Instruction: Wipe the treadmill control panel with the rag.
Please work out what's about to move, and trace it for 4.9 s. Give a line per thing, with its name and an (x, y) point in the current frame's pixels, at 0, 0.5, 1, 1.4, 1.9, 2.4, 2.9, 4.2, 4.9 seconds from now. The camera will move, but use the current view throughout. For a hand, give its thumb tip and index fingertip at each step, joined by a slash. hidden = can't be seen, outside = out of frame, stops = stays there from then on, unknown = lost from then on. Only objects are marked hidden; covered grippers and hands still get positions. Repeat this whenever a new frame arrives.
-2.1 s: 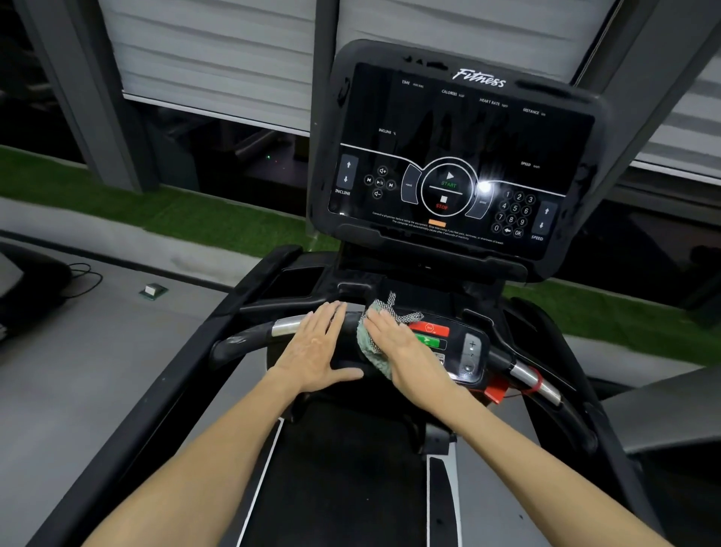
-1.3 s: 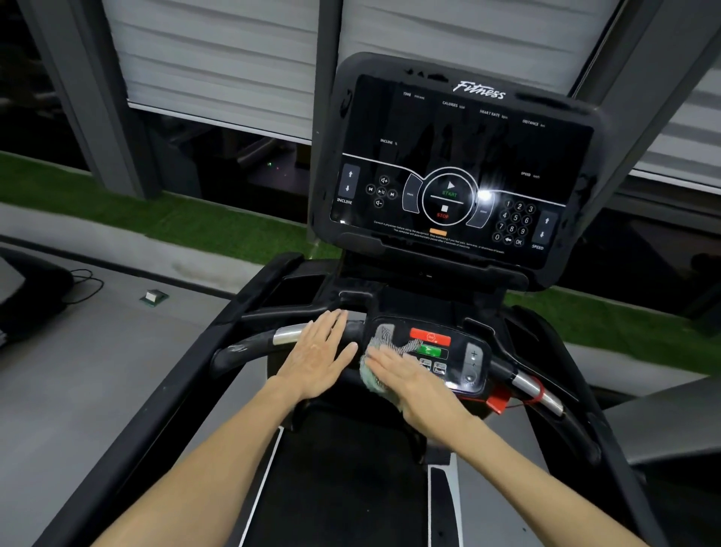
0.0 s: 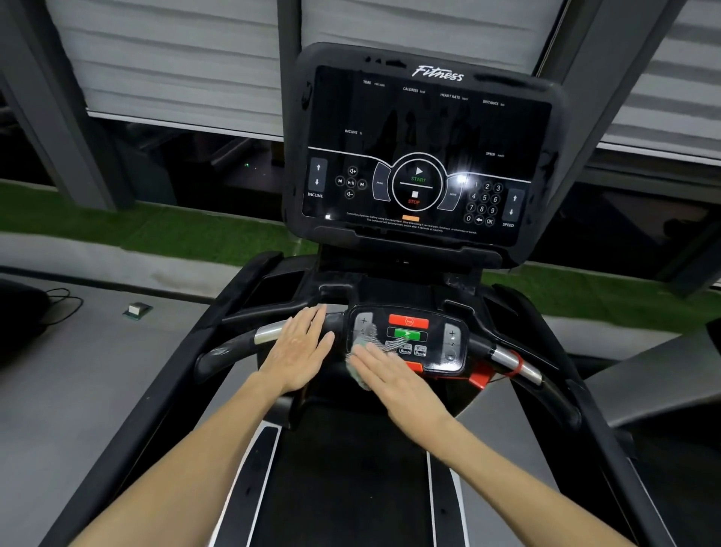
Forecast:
green cleaning rag: (365, 356) (451, 370) (460, 319) (463, 327) (477, 297) (488, 272) (445, 281) (426, 310) (399, 322)
left hand: (327, 331)/(320, 302) (333, 335)/(319, 303) (427, 298)/(430, 281) (451, 301)/(451, 297) (464, 282)/(467, 265) (481, 284)/(477, 265) (417, 253)/(423, 218) (365, 329)/(357, 288) (348, 354)/(327, 306)
right hand: (396, 392)/(356, 359) (495, 420)/(442, 366) (470, 315)/(446, 300) (498, 299)/(449, 304) (500, 295)/(483, 288) (496, 265)/(472, 267) (462, 274)/(473, 247) (416, 309)/(422, 292) (414, 357)/(399, 317)

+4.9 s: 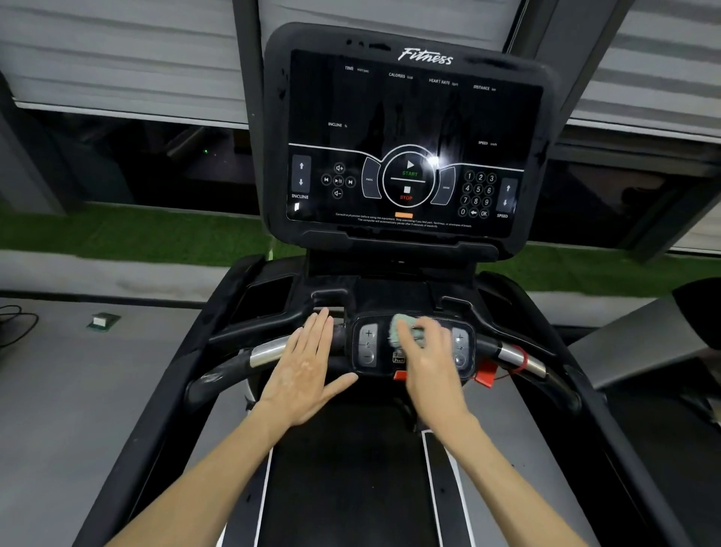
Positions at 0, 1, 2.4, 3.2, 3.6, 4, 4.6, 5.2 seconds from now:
green cleaning rag: (406, 330) (363, 321) (369, 352) (391, 332) (393, 327) (404, 321) (408, 369) (420, 332)
left hand: (355, 370)/(326, 319) (357, 368)/(327, 319) (350, 389)/(326, 314) (361, 368)/(327, 316) stops
right hand: (424, 365)/(405, 325) (381, 356)/(362, 314) (395, 383)/(369, 343) (416, 362)/(392, 326) (415, 356)/(391, 321) (427, 352)/(402, 316) (429, 403)/(405, 365) (438, 366)/(417, 330)

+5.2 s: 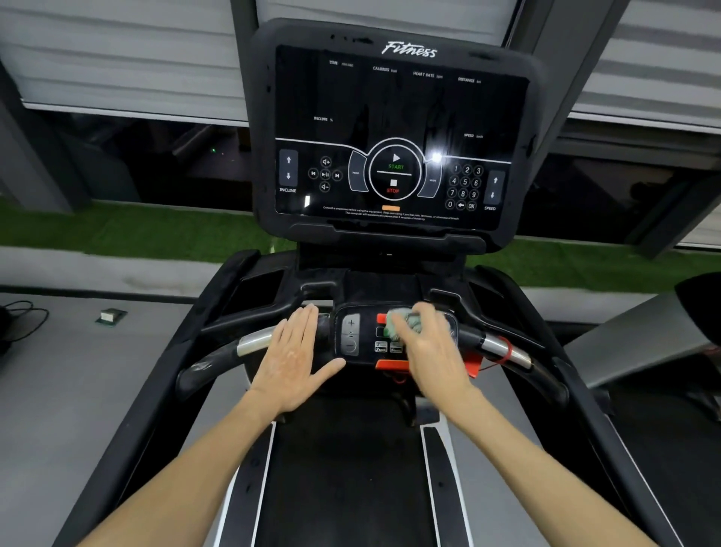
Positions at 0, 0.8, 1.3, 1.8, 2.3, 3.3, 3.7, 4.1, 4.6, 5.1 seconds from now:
green cleaning rag: (402, 323) (416, 341) (432, 318) (440, 322) (450, 326) (400, 278) (415, 277) (435, 249) (423, 265) (423, 270)
left hand: (342, 356)/(311, 308) (341, 356)/(310, 309) (341, 357)/(310, 308) (342, 356)/(310, 308) (342, 356)/(310, 309) (416, 301)/(402, 261) (422, 266)/(416, 253) (402, 236)/(404, 223) (334, 218)/(322, 187) (337, 192)/(329, 157)
right hand: (419, 355)/(399, 320) (430, 372)/(410, 337) (448, 346)/(427, 319) (457, 346)/(439, 317) (465, 345)/(447, 319) (412, 271)/(392, 260) (430, 266)/(409, 259) (434, 244)/(428, 229) (421, 267)/(412, 249) (425, 274)/(414, 258)

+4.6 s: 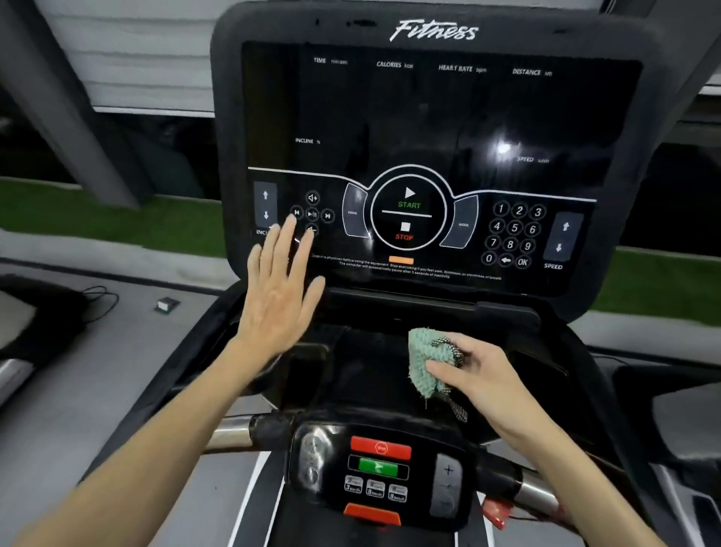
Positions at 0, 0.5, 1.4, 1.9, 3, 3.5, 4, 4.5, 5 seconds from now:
green cleaning rag: (431, 362) (431, 369) (345, 401) (330, 400) (333, 392) (398, 397) (419, 401) (420, 401) (412, 398)
left hand: (318, 277)/(304, 233) (328, 236)/(318, 189) stops
right hand: (428, 364)/(419, 335) (434, 375)/(419, 349) (374, 395)/(337, 387) (348, 396)/(318, 385) (323, 404)/(328, 396) (358, 395)/(369, 402) (377, 396)/(382, 401) (409, 404)/(411, 403) (405, 412)/(399, 412)

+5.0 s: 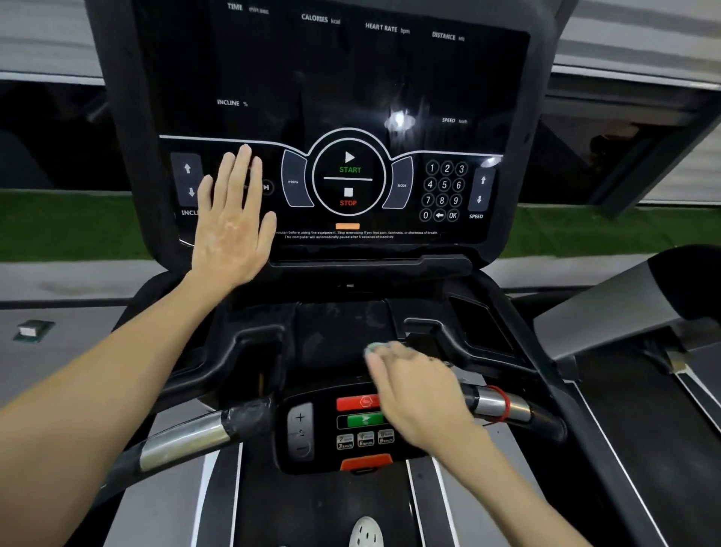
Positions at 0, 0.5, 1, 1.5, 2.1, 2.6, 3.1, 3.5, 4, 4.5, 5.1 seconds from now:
green cleaning rag: (383, 351) (381, 350) (365, 351) (323, 356) (261, 380) (324, 302) (361, 277) (332, 268) (271, 304) (197, 348) (169, 431)
left hand: (268, 210)/(251, 158) (267, 211)/(251, 159) (267, 211)/(251, 160) (266, 211)/(249, 160) (265, 212)/(250, 160) (308, 213)/(313, 191) (362, 265)/(370, 195) (333, 254)/(330, 215) (268, 297)/(261, 278) (176, 339)/(188, 320) (25, 498)/(22, 451)
right hand: (380, 364)/(372, 367) (375, 357)/(370, 358) (362, 353)/(352, 353) (316, 371)/(318, 373) (251, 383)/(256, 377) (345, 267)/(331, 275) (371, 207)/(356, 221) (345, 289)/(335, 203) (273, 285)/(263, 293) (187, 353)/(179, 329) (167, 431)/(163, 405)

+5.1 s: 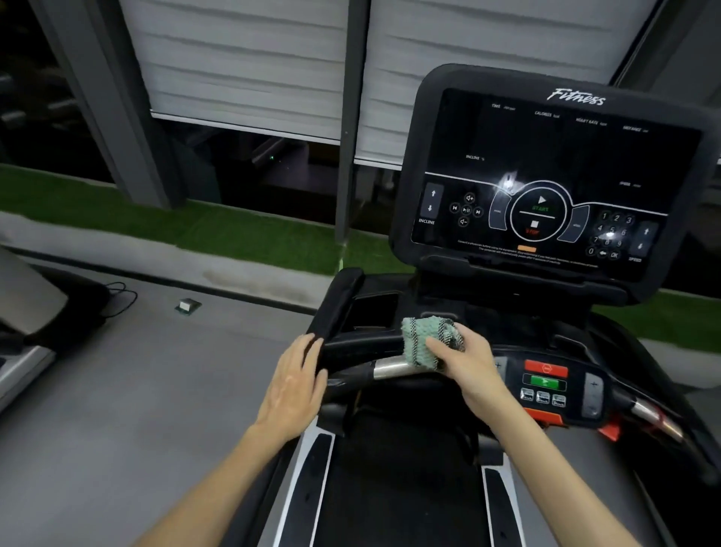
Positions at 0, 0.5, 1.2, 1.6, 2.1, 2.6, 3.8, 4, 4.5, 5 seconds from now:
green cleaning rag: (428, 342) (440, 345) (412, 358) (444, 352) (448, 346) (445, 346) (359, 363) (337, 367) (333, 368) (339, 365)
left hand: (322, 367)/(316, 342) (317, 420)/(295, 391) (315, 417)/(295, 380) (316, 418)/(295, 385) (317, 417)/(296, 381) (317, 418)/(296, 384) (315, 419)/(298, 377) (314, 423)/(298, 376) (308, 424)/(297, 376) (315, 417)/(298, 376)
right hand: (428, 341)/(425, 325) (442, 379)/(434, 347) (388, 389)/(385, 353) (440, 385)/(424, 352) (437, 370)/(429, 357) (446, 378)/(434, 354) (343, 398)/(335, 361) (320, 407)/(315, 374) (321, 421)/(314, 379) (323, 407)/(318, 371)

